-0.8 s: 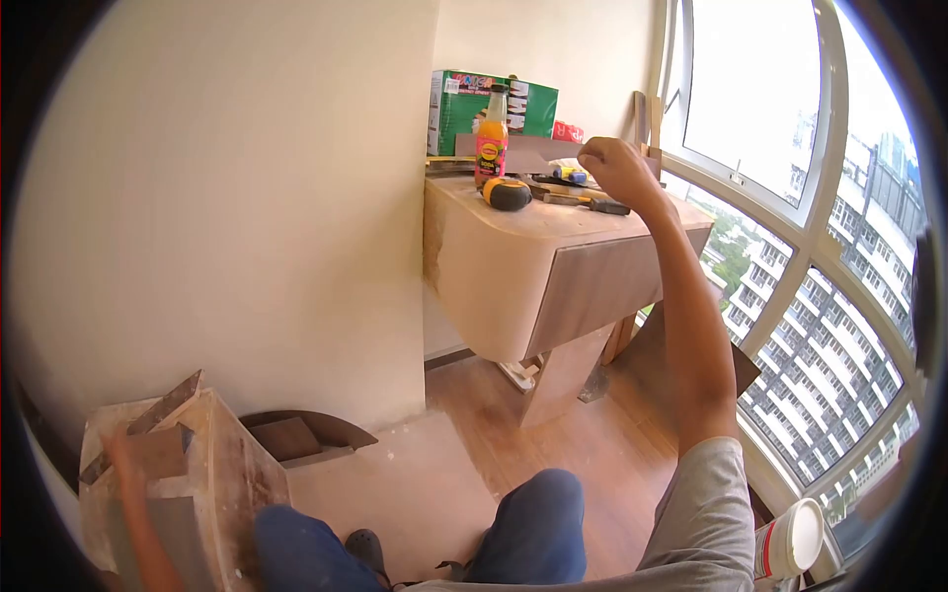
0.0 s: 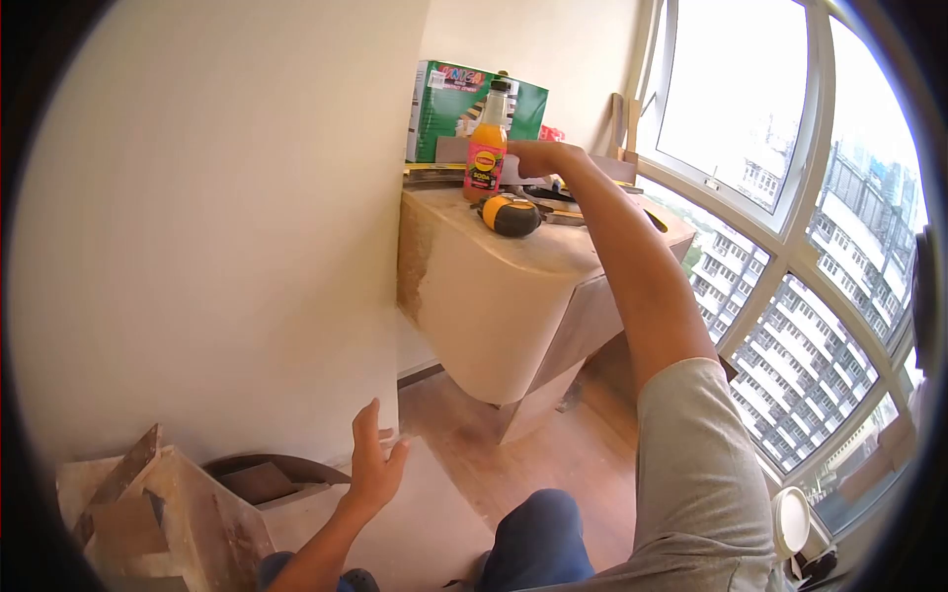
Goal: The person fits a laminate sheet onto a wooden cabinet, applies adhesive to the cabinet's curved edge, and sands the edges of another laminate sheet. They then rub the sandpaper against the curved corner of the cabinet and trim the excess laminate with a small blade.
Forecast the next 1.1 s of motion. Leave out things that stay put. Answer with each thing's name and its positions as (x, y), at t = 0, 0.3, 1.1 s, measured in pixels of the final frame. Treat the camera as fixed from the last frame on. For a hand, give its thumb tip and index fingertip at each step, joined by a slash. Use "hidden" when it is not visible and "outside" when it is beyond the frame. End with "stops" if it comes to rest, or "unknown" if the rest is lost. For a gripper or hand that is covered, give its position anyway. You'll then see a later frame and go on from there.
small brown rectangular laminate piece: (514, 170) (525, 172) (634, 162)
left hand: (407, 442)/(376, 397) (403, 437)/(375, 394) (388, 439)/(361, 404)
right hand: (526, 166)/(487, 148) (517, 165)/(501, 144) (653, 142)/(649, 134)

